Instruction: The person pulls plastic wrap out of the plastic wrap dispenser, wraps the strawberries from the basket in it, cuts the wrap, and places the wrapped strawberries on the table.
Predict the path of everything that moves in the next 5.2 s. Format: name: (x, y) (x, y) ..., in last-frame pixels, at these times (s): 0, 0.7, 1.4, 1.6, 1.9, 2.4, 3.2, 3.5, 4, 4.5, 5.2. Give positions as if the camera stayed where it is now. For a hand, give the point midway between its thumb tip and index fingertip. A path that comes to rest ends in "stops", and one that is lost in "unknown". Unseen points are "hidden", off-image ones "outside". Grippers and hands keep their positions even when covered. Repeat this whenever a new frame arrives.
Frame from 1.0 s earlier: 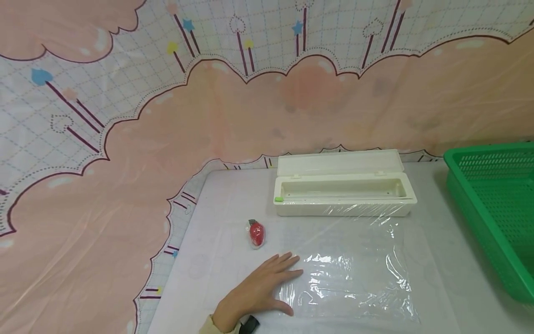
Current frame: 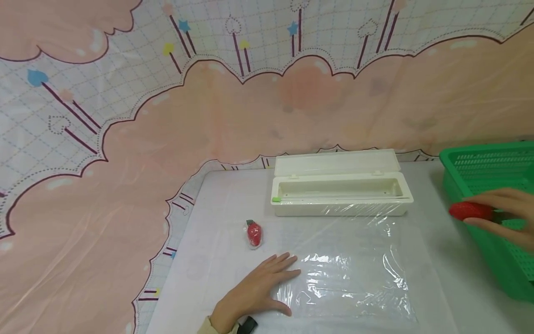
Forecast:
red strawberry: (471, 212) (407, 225) (363, 251) (353, 260) (344, 271) (337, 283) stops
right hand: (454, 211) (396, 230) (352, 257) (344, 265) (333, 275) (326, 286) (326, 289) (326, 288) (339, 283) (361, 279) (388, 297)

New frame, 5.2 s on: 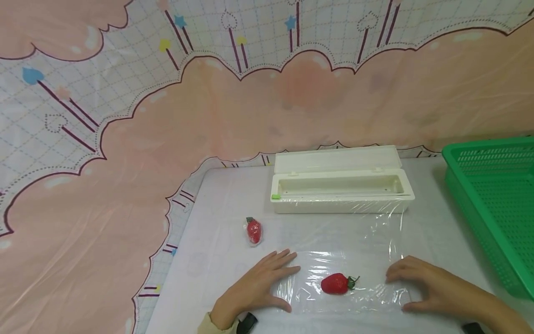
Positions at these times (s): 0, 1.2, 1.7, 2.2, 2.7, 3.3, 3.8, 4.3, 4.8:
left hand: (292, 288) (288, 297) (287, 300) (284, 307) (282, 314) (278, 307) (278, 293) (277, 285) (276, 272)
right hand: (387, 296) (395, 308) (396, 307) (395, 306) (395, 306) (398, 305) (400, 298) (397, 281) (395, 271)

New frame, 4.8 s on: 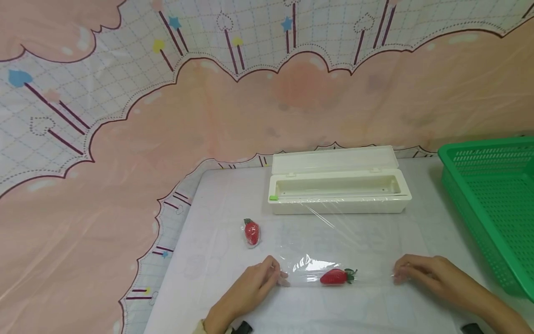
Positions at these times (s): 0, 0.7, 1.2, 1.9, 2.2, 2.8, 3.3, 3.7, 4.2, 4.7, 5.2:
red strawberry: (335, 276) (335, 271) (335, 267) (333, 265) (333, 265) (332, 264) (331, 263) (333, 262) (333, 261) (332, 259) (329, 258)
clear plastic wrap sheet: (340, 258) (339, 256) (339, 254) (337, 253) (337, 253) (337, 252) (336, 251) stops
left hand: (274, 274) (275, 260) (275, 254) (274, 253) (274, 254) (276, 254) stops
right hand: (393, 272) (389, 260) (386, 257) (383, 256) (382, 255) (379, 255) (379, 254) (380, 252) (380, 252) (380, 250) (382, 248)

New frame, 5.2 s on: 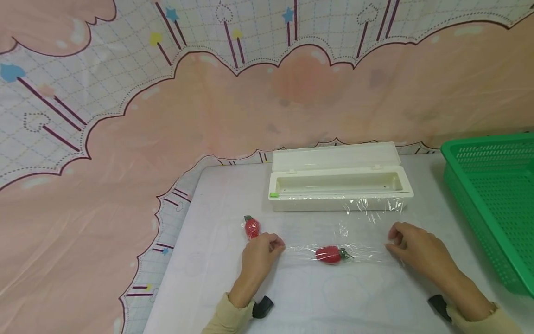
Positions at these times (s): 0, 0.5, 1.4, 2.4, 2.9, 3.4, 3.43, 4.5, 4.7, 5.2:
red strawberry: (330, 254) (331, 254) (331, 254) (330, 242) (329, 232) stops
clear plastic wrap sheet: (337, 244) (340, 241) (341, 240) (340, 232) (340, 226) stops
left hand: (278, 247) (280, 242) (289, 259) (286, 244) (283, 234) stops
right hand: (383, 244) (380, 243) (374, 258) (377, 239) (374, 230) (372, 230) (372, 230) (378, 226) (376, 228) (377, 231)

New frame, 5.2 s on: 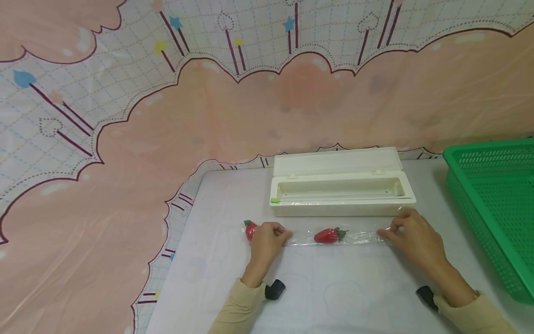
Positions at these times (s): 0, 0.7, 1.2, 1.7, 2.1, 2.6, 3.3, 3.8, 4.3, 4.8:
clear plastic wrap sheet: (338, 235) (337, 234) (335, 233) (334, 234) (333, 234) (314, 233) stops
left hand: (284, 235) (283, 234) (283, 234) (283, 234) (282, 236) (276, 229) (271, 203) (279, 201) (277, 197) (275, 198)
right hand: (378, 237) (380, 237) (380, 236) (379, 231) (382, 226) (358, 225) (324, 231) (302, 221) (281, 207) (269, 200)

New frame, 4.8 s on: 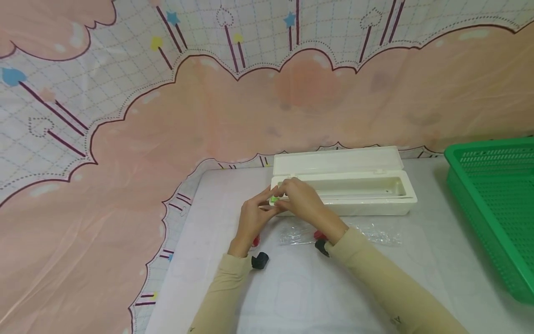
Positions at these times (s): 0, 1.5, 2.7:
small green slide cutter: (274, 199) (285, 199) (297, 200)
right hand: (269, 200) (278, 200) (292, 200)

